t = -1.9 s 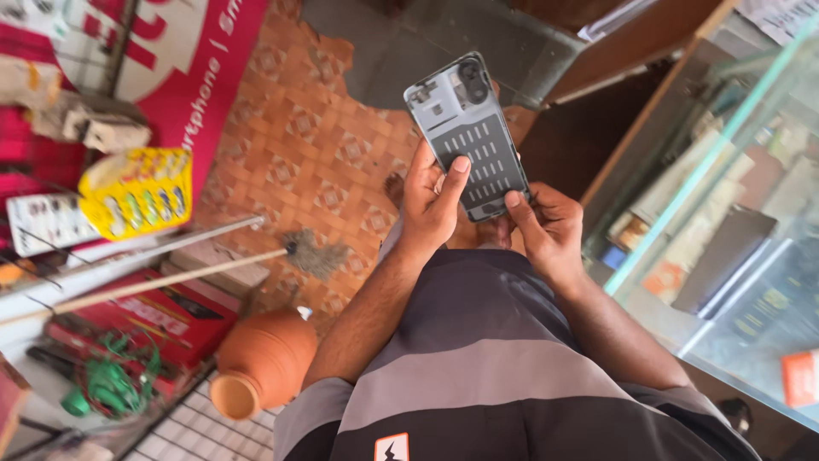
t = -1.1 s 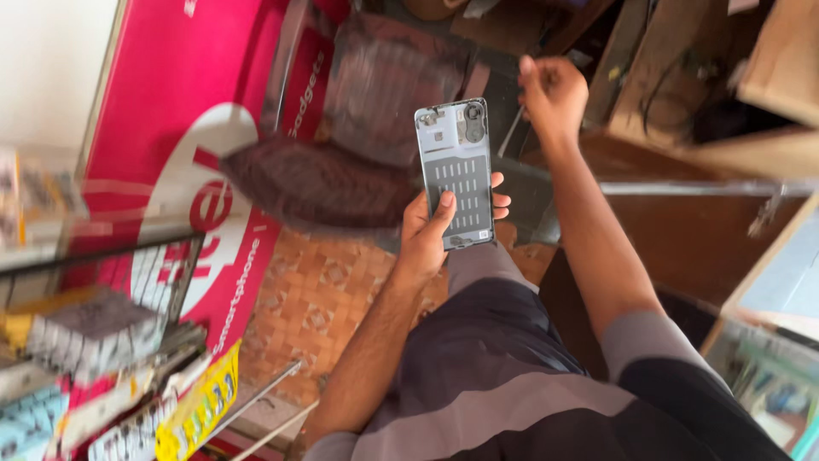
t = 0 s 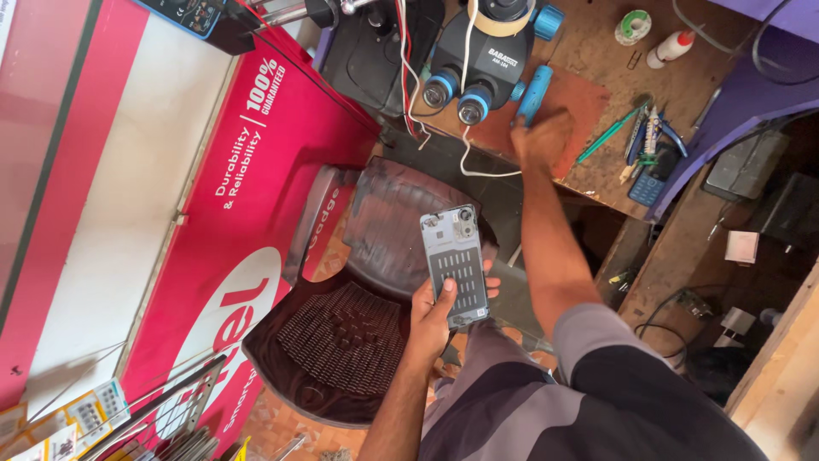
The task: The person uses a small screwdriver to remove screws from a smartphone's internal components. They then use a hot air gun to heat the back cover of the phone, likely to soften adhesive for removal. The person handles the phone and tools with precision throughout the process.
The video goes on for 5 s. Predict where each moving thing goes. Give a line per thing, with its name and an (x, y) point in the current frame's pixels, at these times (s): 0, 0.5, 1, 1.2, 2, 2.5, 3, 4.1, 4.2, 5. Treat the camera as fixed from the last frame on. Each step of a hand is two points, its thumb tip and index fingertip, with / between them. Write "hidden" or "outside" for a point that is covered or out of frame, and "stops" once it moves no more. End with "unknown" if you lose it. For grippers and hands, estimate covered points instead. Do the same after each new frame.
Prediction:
phone back cover: (456, 266) (463, 286) (529, 336) (614, 406) outside outside outside outside outside outside
blue electric screwdriver tool: (534, 95) (571, 124) (647, 365) outside outside outside outside outside stops
left hand: (450, 275)/(474, 260) (459, 298)/(483, 278) (529, 361)/(551, 332) (608, 431)/(627, 407) outside outside outside outside outside outside
right hand: (521, 112)/(562, 107) (584, 106)/(567, 112) (670, 368)/(634, 318) outside/(692, 441) outside outside outside outside outside outside

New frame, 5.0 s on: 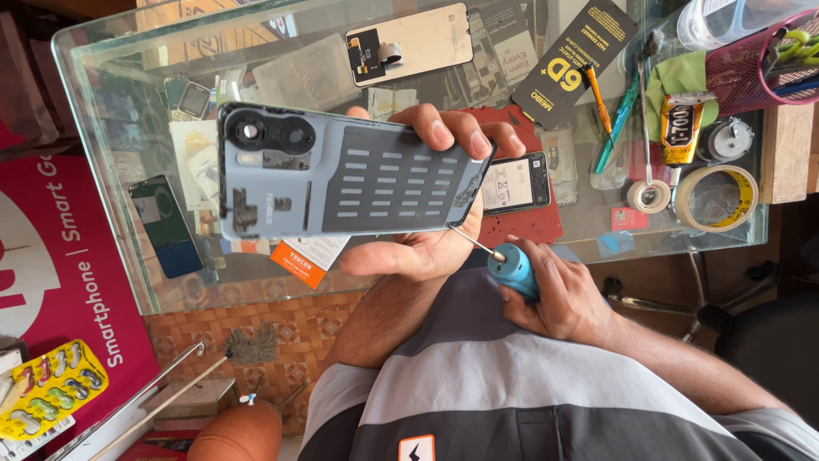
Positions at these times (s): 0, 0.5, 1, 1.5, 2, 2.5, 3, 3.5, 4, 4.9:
phone back cover: (358, 175) (349, 232) (363, 270) (378, 281) (384, 295) (391, 311) (392, 312) (350, 209) (389, 158) (375, 153)
blue electric screwdriver tool: (512, 269) (514, 269) (515, 267) (514, 271) (515, 274) (517, 275) (517, 275) (517, 264) (544, 244) (505, 275)
left hand: (347, 282)/(385, 121) (382, 310)/(353, 163) (415, 315)/(336, 236) (442, 316)/(334, 265) (451, 328)/(336, 284) (464, 339)/(347, 308) (464, 337)/(346, 307) (400, 227)/(360, 140) (404, 176)/(372, 167) (432, 183)/(429, 170)
right hand: (506, 290)/(522, 238) (508, 292)/(521, 236) (507, 290)/(523, 236) (509, 296)/(523, 241) (507, 298)/(521, 244) (508, 296)/(528, 243) (506, 299)/(523, 244) (511, 289)/(521, 235) (546, 234)/(517, 195) (519, 313)/(475, 246)

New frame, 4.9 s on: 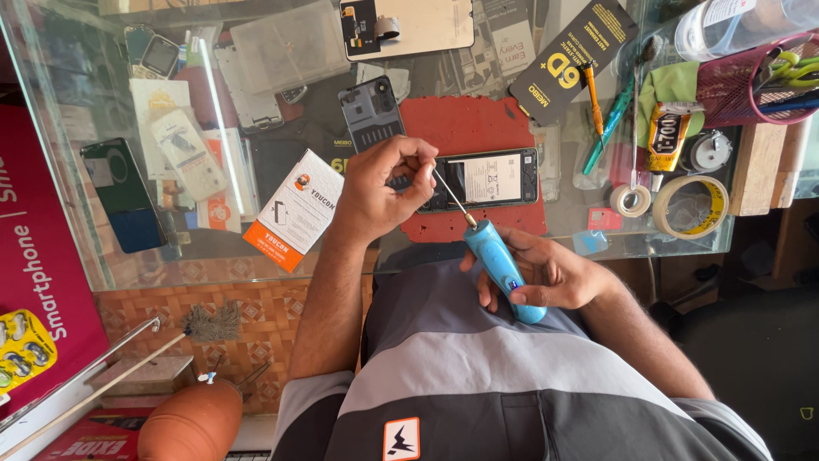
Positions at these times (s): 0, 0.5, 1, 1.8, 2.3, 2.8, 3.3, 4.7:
phone back cover: (376, 131) (376, 131) (376, 131) (376, 131) (376, 131) (379, 142) (373, 139) (406, 168)
blue electric screwdriver tool: (500, 265) (499, 266) (497, 264) (498, 270) (496, 268) (501, 266) (515, 247) (522, 224)
left hand: (432, 167)/(431, 154) (429, 171)/(406, 158) (425, 165)/(402, 160) (422, 175)/(424, 171) (421, 169)/(417, 169) (388, 132)/(357, 160) (397, 145)/(376, 135) (483, 161)/(485, 131)
right hand: (512, 304)/(471, 235) (511, 306)/(469, 252) (509, 302)/(466, 237) (512, 309)/(471, 240) (507, 308)/(468, 240) (512, 307)/(477, 240) (521, 246)/(499, 216) (516, 243)/(531, 190)

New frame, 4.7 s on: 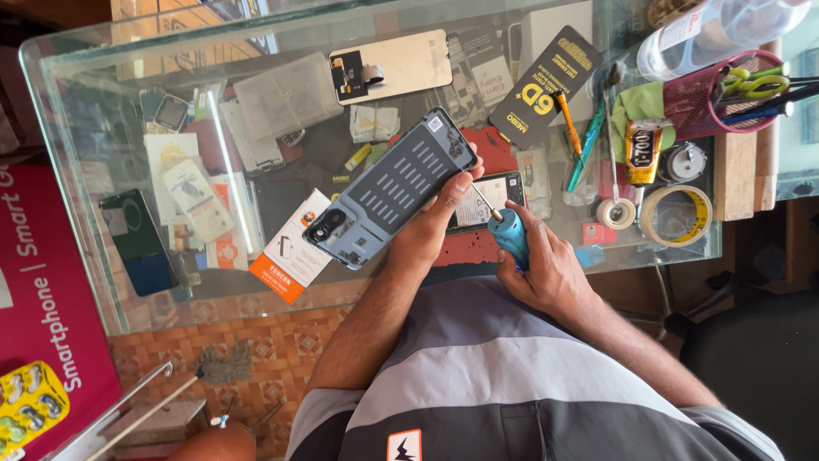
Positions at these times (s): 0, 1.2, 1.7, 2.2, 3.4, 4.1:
phone back cover: (392, 190) (476, 186) (537, 188) (608, 208) (453, 217) (471, 233)
blue electric screwdriver tool: (509, 236) (548, 251) (588, 280) (615, 286) (544, 245) (545, 249)
left hand: (465, 178)/(464, 150) (547, 190)/(555, 177) (599, 206)/(612, 187) (654, 237)/(677, 215) (533, 198)/(549, 154) (541, 206)/(560, 168)
right hand: (505, 254)/(514, 202) (531, 264)/(567, 227) (567, 294)/(610, 259) (587, 299)/(647, 263) (529, 259)/(558, 220) (528, 264)/(561, 222)

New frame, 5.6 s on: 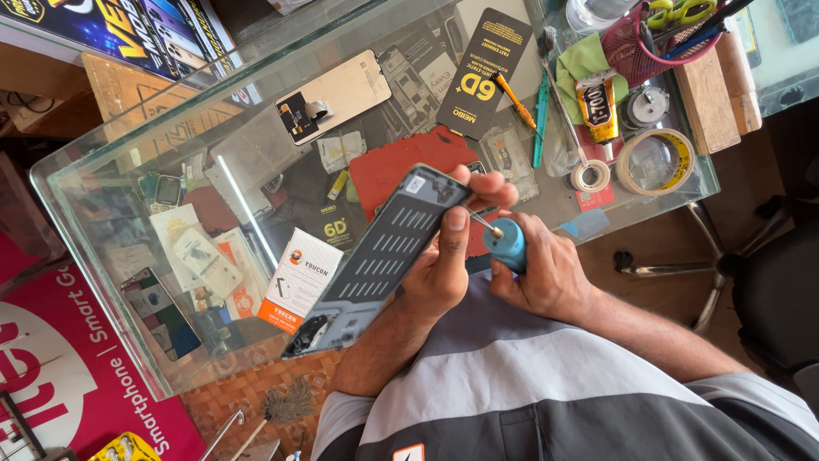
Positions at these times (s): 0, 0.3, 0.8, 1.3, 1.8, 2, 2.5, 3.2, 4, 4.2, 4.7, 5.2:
phone back cover: (377, 260) (380, 264) (373, 262) (377, 264) (381, 271) (442, 306) (321, 188) (418, 176) (437, 219) stops
blue electric screwdriver tool: (505, 242) (507, 243) (508, 242) (508, 241) (508, 240) (513, 234) (501, 250) (536, 199) (485, 223) (484, 223) (484, 228) (481, 230)
left hand: (459, 214)/(467, 179) (469, 217)/(464, 174) (469, 216)/(465, 175) (460, 220)/(468, 185) (471, 218)/(479, 190) (460, 234)/(472, 195) (409, 185)/(416, 166) (395, 205)/(385, 142) (426, 194)/(447, 155) (425, 195)/(450, 162) (423, 195)/(444, 161) (422, 193)/(443, 161)
right hand: (497, 260)/(512, 213) (497, 259)/(515, 213) (497, 257)/(513, 213) (495, 258)/(516, 208) (496, 258)/(515, 211) (489, 260)/(512, 213) (499, 274)/(489, 233) (500, 208)/(520, 168) (487, 239)/(485, 179) (487, 237)/(485, 181) (485, 246)/(485, 186) (485, 248)/(484, 191)

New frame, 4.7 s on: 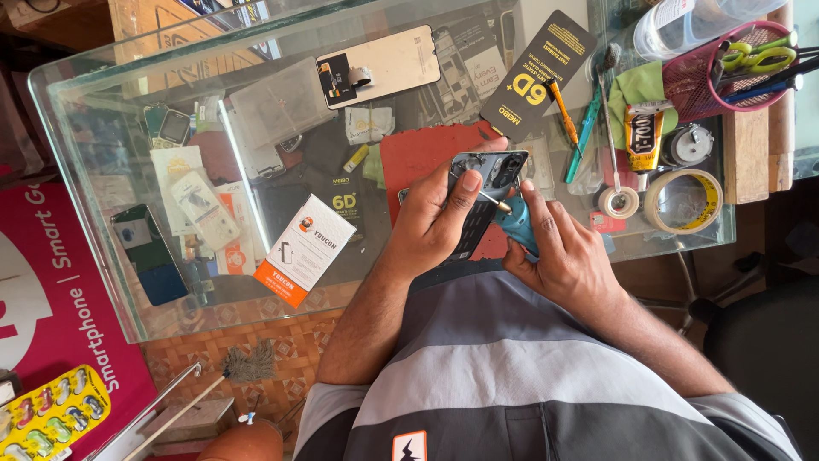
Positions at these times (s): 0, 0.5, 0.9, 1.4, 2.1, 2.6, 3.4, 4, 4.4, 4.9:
phone back cover: (479, 207) (479, 206) (482, 206) (482, 206) (486, 198) (490, 196) (493, 191) (480, 192) (472, 190) (467, 191)
left hand: (473, 176)/(498, 145) (472, 174)/(496, 145) (475, 176)/(496, 145) (473, 175)/(498, 148) (473, 176)/(501, 146) (478, 178)/(501, 147) (476, 177)/(499, 141) (455, 201)/(464, 110) (412, 166)/(478, 115) (425, 176)/(457, 137)
right hand: (511, 241)/(530, 180) (511, 244)/(529, 185) (512, 241)/(532, 185) (508, 241)/(532, 182) (504, 247)/(532, 185) (503, 246)/(533, 183) (501, 251)/(529, 188) (506, 255)/(519, 183) (512, 253)/(515, 189) (519, 241)/(521, 184)

